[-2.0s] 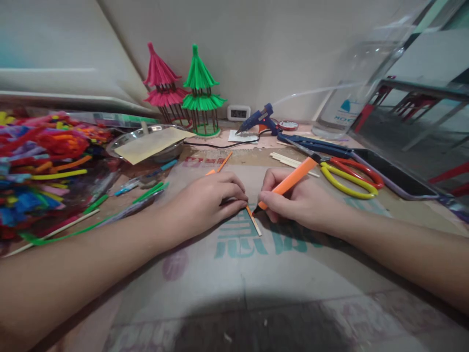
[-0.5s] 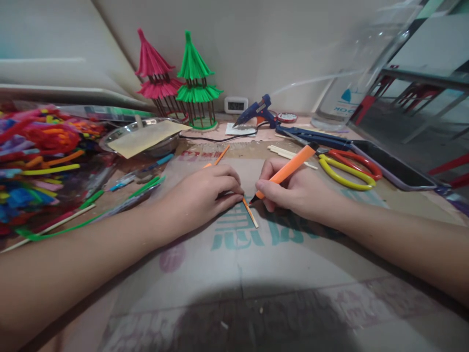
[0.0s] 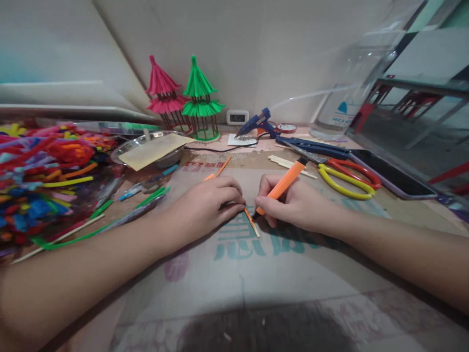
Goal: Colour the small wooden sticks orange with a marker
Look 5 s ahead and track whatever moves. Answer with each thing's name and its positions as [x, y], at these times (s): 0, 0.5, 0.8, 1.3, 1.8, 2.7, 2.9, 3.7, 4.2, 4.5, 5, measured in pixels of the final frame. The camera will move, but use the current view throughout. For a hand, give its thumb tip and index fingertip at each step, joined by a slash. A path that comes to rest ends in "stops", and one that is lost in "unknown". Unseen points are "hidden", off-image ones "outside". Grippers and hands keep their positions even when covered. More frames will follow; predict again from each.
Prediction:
orange highlighter marker: [281, 187] [276, 190] [278, 190] [282, 187] [285, 186] [281, 187] [281, 192] [281, 190] [282, 191] [283, 191] [284, 197]
right hand: [249, 207]/[264, 206] [246, 203]/[259, 206] [245, 208]/[260, 209] [250, 206]/[263, 206] [252, 205]/[266, 206] [251, 203]/[262, 206] [251, 210]/[265, 213] [251, 207]/[264, 210] [252, 214]/[265, 214] [252, 213]/[266, 212] [254, 220]/[267, 218]

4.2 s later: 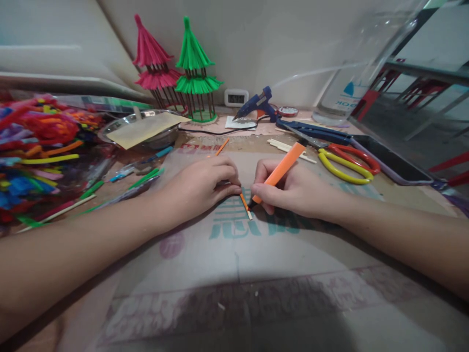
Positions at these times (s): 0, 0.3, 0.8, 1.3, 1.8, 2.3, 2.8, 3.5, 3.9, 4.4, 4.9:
right hand: [248, 195]/[261, 195] [248, 194]/[262, 193] [249, 201]/[263, 199] [250, 202]/[265, 200] [252, 198]/[266, 197] [253, 200]/[268, 200] [253, 198]/[266, 197] [248, 190]/[261, 193] [246, 185]/[260, 188] [247, 186]/[260, 188] [247, 202]/[262, 199]

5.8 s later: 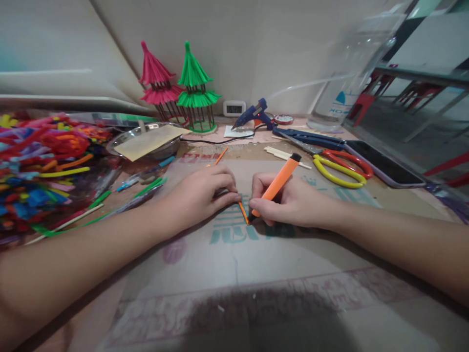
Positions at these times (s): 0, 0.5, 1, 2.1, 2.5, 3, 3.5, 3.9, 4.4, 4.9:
orange highlighter marker: [276, 186] [275, 182] [276, 178] [278, 176] [278, 180] [274, 179] [270, 188] [270, 182] [270, 187] [268, 194]
left hand: [240, 196]/[232, 198] [240, 196]/[230, 198] [238, 197]/[231, 197] [239, 194]/[242, 198] [239, 195]/[236, 200] stops
right hand: [247, 210]/[260, 208] [244, 203]/[257, 202] [245, 197]/[256, 197] [254, 183]/[253, 190] [249, 190]/[248, 195] [245, 190]/[248, 196] [242, 200]/[248, 207] [243, 192]/[247, 199] [243, 201]/[247, 206] [242, 205]/[247, 210]

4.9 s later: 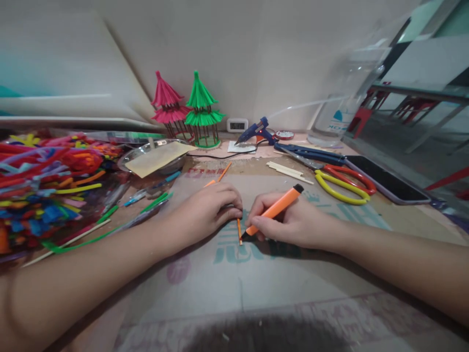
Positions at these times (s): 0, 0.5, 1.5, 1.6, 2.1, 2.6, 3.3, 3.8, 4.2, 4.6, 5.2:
orange highlighter marker: [273, 211] [275, 204] [279, 207] [276, 207] [278, 210] [277, 207] [278, 204] [273, 197] [274, 202] [273, 202] [274, 209]
right hand: [248, 222]/[253, 226] [249, 218]/[255, 218] [252, 224]/[260, 224] [253, 224]/[261, 224] [253, 226]/[261, 227] [251, 223]/[260, 223] [252, 216]/[259, 219] [248, 205]/[254, 209] [249, 214]/[256, 218] [248, 211]/[254, 215] [251, 227]/[259, 225]

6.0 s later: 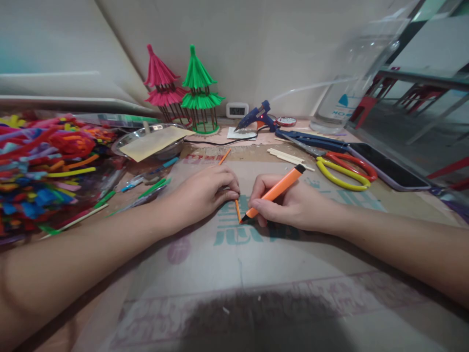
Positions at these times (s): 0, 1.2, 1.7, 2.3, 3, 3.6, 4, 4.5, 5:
orange highlighter marker: [274, 193] [272, 188] [270, 178] [270, 182] [271, 182] [271, 182] [272, 183] [274, 181] [270, 182]
right hand: [249, 212]/[258, 209] [246, 201]/[254, 204] [247, 186]/[251, 191] [246, 190]/[252, 196] stops

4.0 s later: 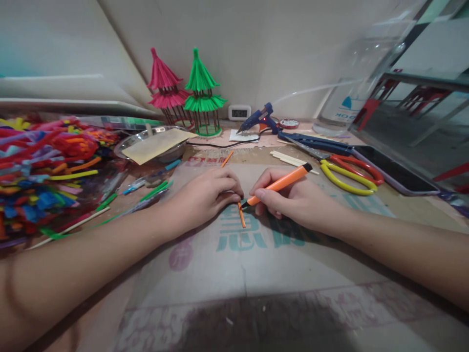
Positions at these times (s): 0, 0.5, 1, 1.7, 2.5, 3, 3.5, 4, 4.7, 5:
right hand: [251, 190]/[256, 197] [252, 191]/[259, 198] [250, 190]/[256, 198] [252, 202]/[260, 206] [252, 200]/[261, 206] [251, 196]/[260, 203] [252, 196]/[260, 202] [251, 191]/[258, 198] [253, 205]/[263, 209] [253, 200]/[261, 206]

